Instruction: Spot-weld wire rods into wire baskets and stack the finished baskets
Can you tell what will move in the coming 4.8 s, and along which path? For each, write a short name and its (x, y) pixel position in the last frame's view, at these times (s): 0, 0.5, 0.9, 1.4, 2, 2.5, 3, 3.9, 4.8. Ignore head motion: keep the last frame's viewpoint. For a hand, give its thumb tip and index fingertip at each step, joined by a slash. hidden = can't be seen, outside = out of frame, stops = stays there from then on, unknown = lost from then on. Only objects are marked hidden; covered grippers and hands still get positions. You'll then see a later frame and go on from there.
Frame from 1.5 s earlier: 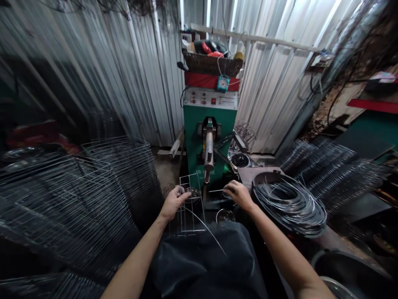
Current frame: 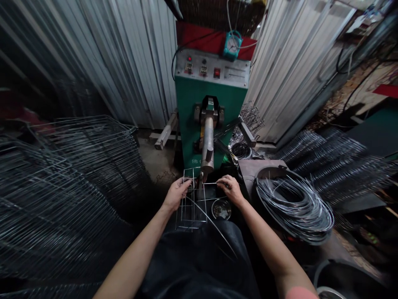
curved wire rod: (213, 223) (213, 222) (214, 221) (215, 221) (218, 221) (213, 196) (214, 194) (215, 191) (215, 185)
left hand: (191, 181)/(191, 181) (192, 180)/(191, 180) (192, 180)/(191, 179) (192, 179)/(191, 180) (192, 179)/(192, 180) (189, 179)/(190, 177) (190, 185)/(187, 173) (191, 188)/(187, 177) (192, 183)/(188, 173)
right hand: (217, 183)/(216, 184) (217, 182)/(215, 184) (217, 182)/(215, 183) (217, 183)/(216, 183) (196, 195)/(190, 197) (218, 200)/(212, 198) (216, 194)/(215, 193) (217, 189)/(216, 190) (218, 184)/(217, 185)

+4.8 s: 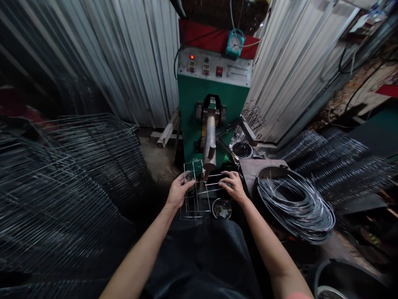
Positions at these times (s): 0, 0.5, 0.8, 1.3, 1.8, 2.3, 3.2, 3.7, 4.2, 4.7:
wire grid basket: (196, 190) (195, 188) (194, 189) (194, 189) (157, 235) (186, 267) (192, 251) (187, 250) (183, 250) (190, 235)
curved wire rod: (220, 174) (219, 172) (219, 172) (220, 171) (220, 184) (231, 180) (215, 197) (211, 198) (208, 201) hidden
curved wire rod: (217, 184) (217, 180) (217, 179) (217, 179) (219, 195) (234, 184) (227, 218) (223, 219) (220, 214) (217, 207)
left hand: (194, 181)/(190, 172) (194, 178)/(190, 169) (194, 177)/(190, 169) (194, 177)/(190, 169) (142, 210)/(148, 199) (175, 235)/(185, 240) (192, 270)/(185, 257) (187, 264)/(180, 253) (184, 258)/(174, 247) (187, 235)/(180, 222)
right hand: (219, 183)/(219, 184) (218, 179)/(218, 180) (218, 179)/(217, 180) (218, 179)/(217, 180) (251, 217)/(251, 199) (225, 296)/(215, 286) (231, 201)/(234, 207) (228, 205)/(228, 205) (227, 207)/(228, 211) (222, 203)/(223, 200)

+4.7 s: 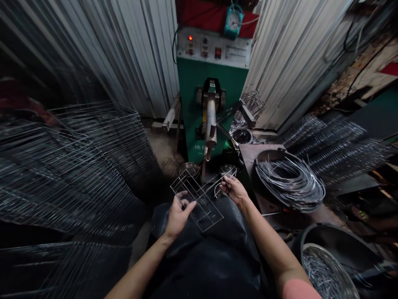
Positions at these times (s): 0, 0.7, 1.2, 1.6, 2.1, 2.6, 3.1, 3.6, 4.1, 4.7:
wire grid basket: (197, 202) (202, 174) (203, 173) (203, 173) (204, 173) (205, 173) (204, 172) (202, 172) (198, 168) (199, 169)
curved wire rod: (219, 180) (220, 158) (220, 157) (220, 156) (220, 155) stops
left hand: (194, 201)/(188, 192) (201, 171)/(196, 166) (202, 168)/(197, 165) (203, 168)/(197, 164) (203, 168)/(198, 164) (203, 167)/(198, 164) (203, 167)/(197, 163) (202, 167)/(197, 164) (198, 165)/(192, 164) (198, 164)/(192, 164)
right hand: (223, 177)/(224, 175) (220, 152)/(221, 154) (216, 153)/(217, 154) (216, 152)/(217, 153) (216, 151)/(218, 154) (216, 152)/(218, 154) (215, 152)/(219, 154) (216, 151)/(219, 155) (217, 148)/(218, 152) (213, 148)/(215, 152)

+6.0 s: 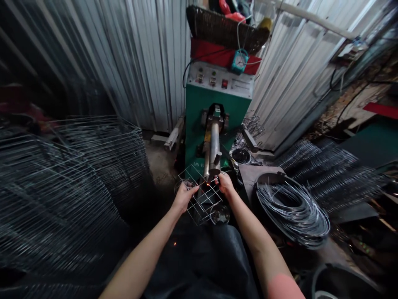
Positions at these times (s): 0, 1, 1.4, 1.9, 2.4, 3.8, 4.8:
wire grid basket: (200, 195) (191, 265) outside outside (199, 289) (200, 269) (208, 259)
curved wire rod: hidden (215, 196) (213, 202) (206, 193) (207, 190) (208, 184) (210, 185)
curved wire rod: hidden (214, 203) (213, 205) (206, 195) (207, 191) (208, 184) (210, 186)
left hand: (199, 185)/(191, 184) (150, 241)/(157, 227) (182, 216)/(187, 193) (197, 206)/(200, 198) (198, 192)/(198, 188) (201, 186)/(200, 190) (205, 186)/(201, 186)

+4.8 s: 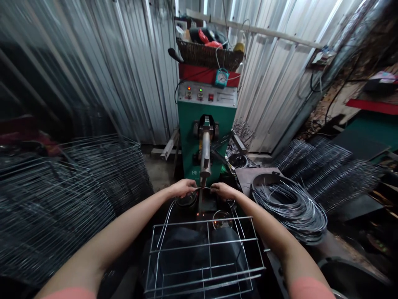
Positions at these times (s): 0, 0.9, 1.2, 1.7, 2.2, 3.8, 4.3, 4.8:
wire grid basket: (205, 257) (203, 263) (205, 265) (203, 266) outside hidden hidden hidden
curved wire rod: (205, 188) (203, 186) (204, 187) (204, 187) (182, 181) hidden hidden hidden
curved wire rod: (205, 189) (203, 186) (204, 188) (204, 188) (182, 182) hidden hidden hidden
left hand: (199, 188)/(196, 189) (194, 188)/(189, 194) (195, 189)/(191, 194) (197, 189)/(191, 194) (170, 193)/(161, 199) unknown
right hand: (211, 189)/(211, 193) (215, 188)/(216, 195) (217, 188)/(218, 195) (216, 189)/(217, 196) (208, 184)/(210, 192) (278, 254)/(276, 247) outside (321, 289)/(319, 291)

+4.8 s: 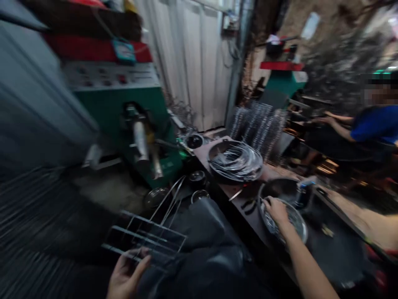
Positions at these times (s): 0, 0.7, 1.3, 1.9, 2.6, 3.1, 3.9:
wire grid basket: hidden (144, 248) (143, 251) (138, 222) (136, 213) (136, 215) (132, 217)
short wire piece: hidden (162, 197) (160, 200) (157, 182) (156, 180) hidden hidden
right hand: (261, 201)/(261, 202) (162, 197)/(168, 202) (161, 199)/(166, 206) (157, 181)/(160, 186) (157, 183)/(159, 186) (166, 204)/(165, 208) (158, 214)/(156, 217)

